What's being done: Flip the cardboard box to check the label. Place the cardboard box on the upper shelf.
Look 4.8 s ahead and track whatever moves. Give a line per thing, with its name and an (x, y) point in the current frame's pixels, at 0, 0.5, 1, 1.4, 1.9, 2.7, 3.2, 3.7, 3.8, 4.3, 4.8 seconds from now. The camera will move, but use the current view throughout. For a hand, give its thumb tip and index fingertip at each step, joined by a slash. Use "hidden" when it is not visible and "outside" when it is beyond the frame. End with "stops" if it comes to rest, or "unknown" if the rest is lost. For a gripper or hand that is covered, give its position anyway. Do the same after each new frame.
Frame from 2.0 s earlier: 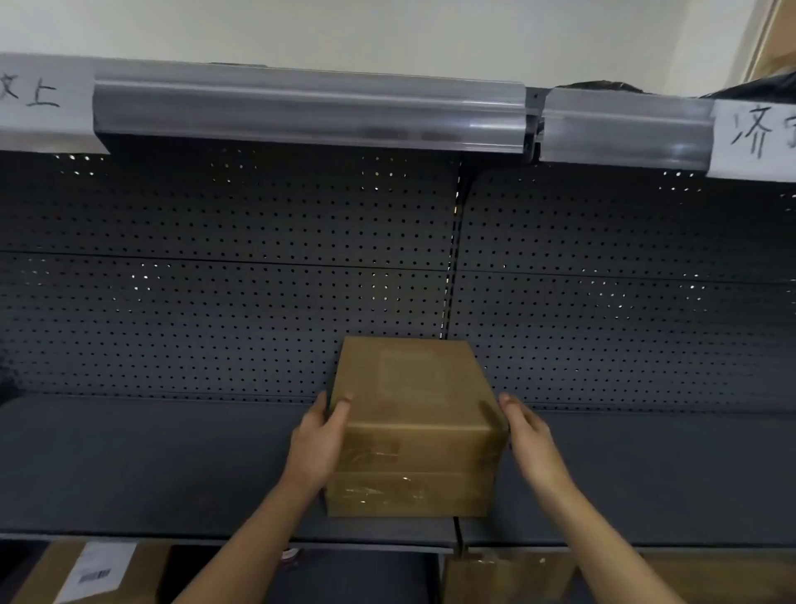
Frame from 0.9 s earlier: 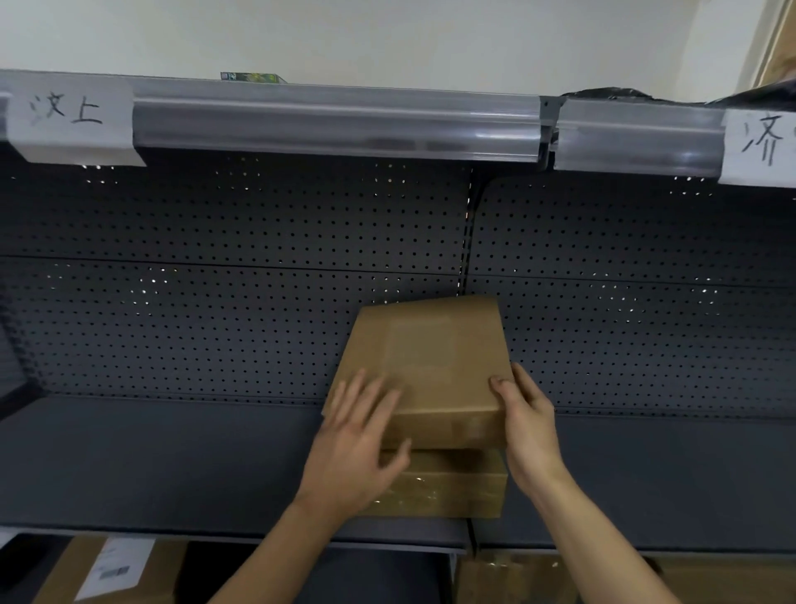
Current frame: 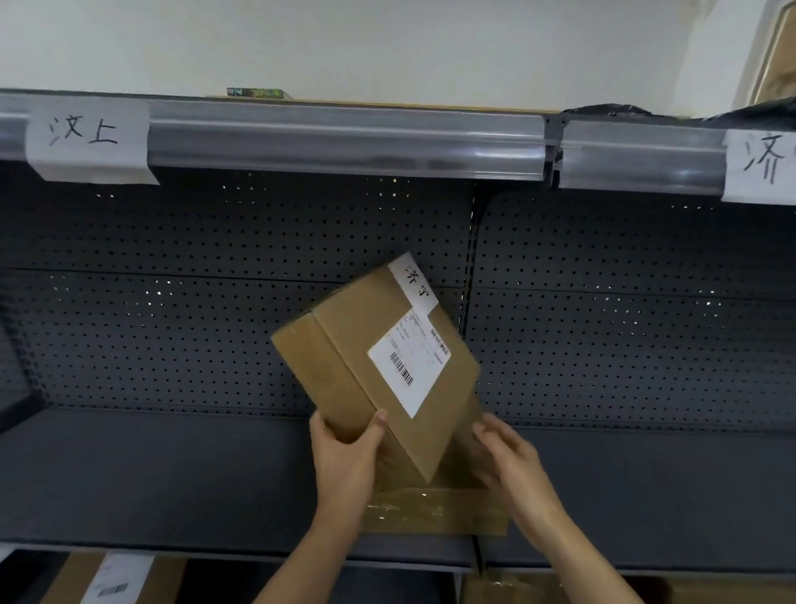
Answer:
cardboard box labeled 济宁: (383, 361) (408, 375) (445, 397) (512, 384) (717, 339) outside (695, 87) (674, 105) (676, 104) (651, 108) (651, 108)
left hand: (386, 411)/(345, 394) (402, 440)/(363, 411) (368, 436)/(345, 392) (400, 449)/(359, 377) (538, 427)/(475, 314) outside (664, 65)/(633, 88) (651, 88)/(598, 105) (650, 82)/(588, 95) (587, 54)/(555, 67) (430, 403)/(426, 387)
right hand: (471, 428)/(476, 410) (473, 425)/(471, 398) (534, 428)/(535, 396) (632, 471)/(633, 426) outside outside outside outside/(791, 66) outside/(789, 69) (766, 43)/(746, 41) (539, 375)/(531, 360)

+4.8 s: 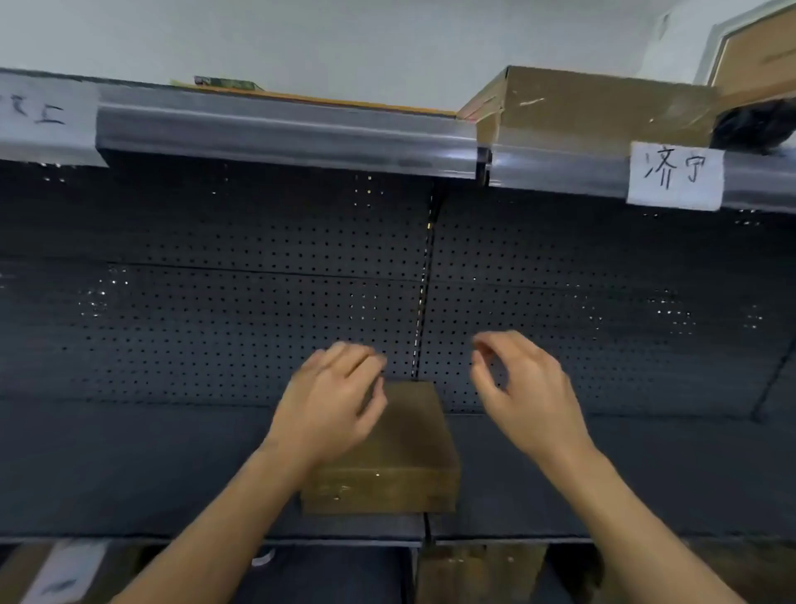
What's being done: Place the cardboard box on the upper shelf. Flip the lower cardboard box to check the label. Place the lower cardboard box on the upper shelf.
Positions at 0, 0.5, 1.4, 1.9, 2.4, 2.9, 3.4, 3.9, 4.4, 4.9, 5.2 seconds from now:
cardboard box labeled 汶上: (388, 448) (375, 442) (373, 422) (365, 413) (351, 402) (340, 380) (348, 379) (343, 385) (240, 376) (4, 315) outside
left hand: (377, 380)/(376, 367) (335, 462)/(324, 442) (314, 443)/(303, 415) (367, 504)/(359, 431) (361, 472)/(324, 408) (329, 413)/(309, 407) (320, 420)/(286, 405) (260, 428)/(260, 396) (105, 472)/(115, 425) outside outside
right hand: (476, 354)/(470, 342) (423, 457)/(432, 436) (428, 430)/(443, 412) (425, 419)/(443, 399) (447, 416)/(445, 404) (384, 452)/(378, 437) (408, 434)/(411, 403) (417, 426)/(428, 393) (332, 456)/(369, 377) (155, 431)/(229, 298) outside/(112, 249)

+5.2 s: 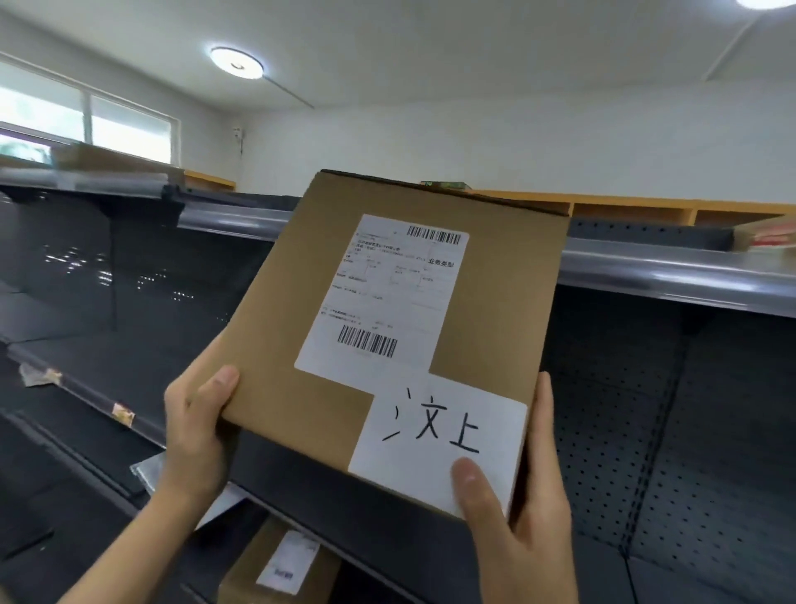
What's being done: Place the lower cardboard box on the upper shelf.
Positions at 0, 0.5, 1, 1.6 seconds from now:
cardboard box labeled 汶上: (392, 336) (415, 211) (447, 193) (443, 209)
left hand: (230, 370)/(266, 352) (305, 193)/(322, 208) (384, 141)/(382, 168) (404, 166)/(386, 193)
right hand: (437, 488)/(536, 368) (491, 205)/(493, 178) (497, 135)/(502, 169) (478, 177)/(503, 209)

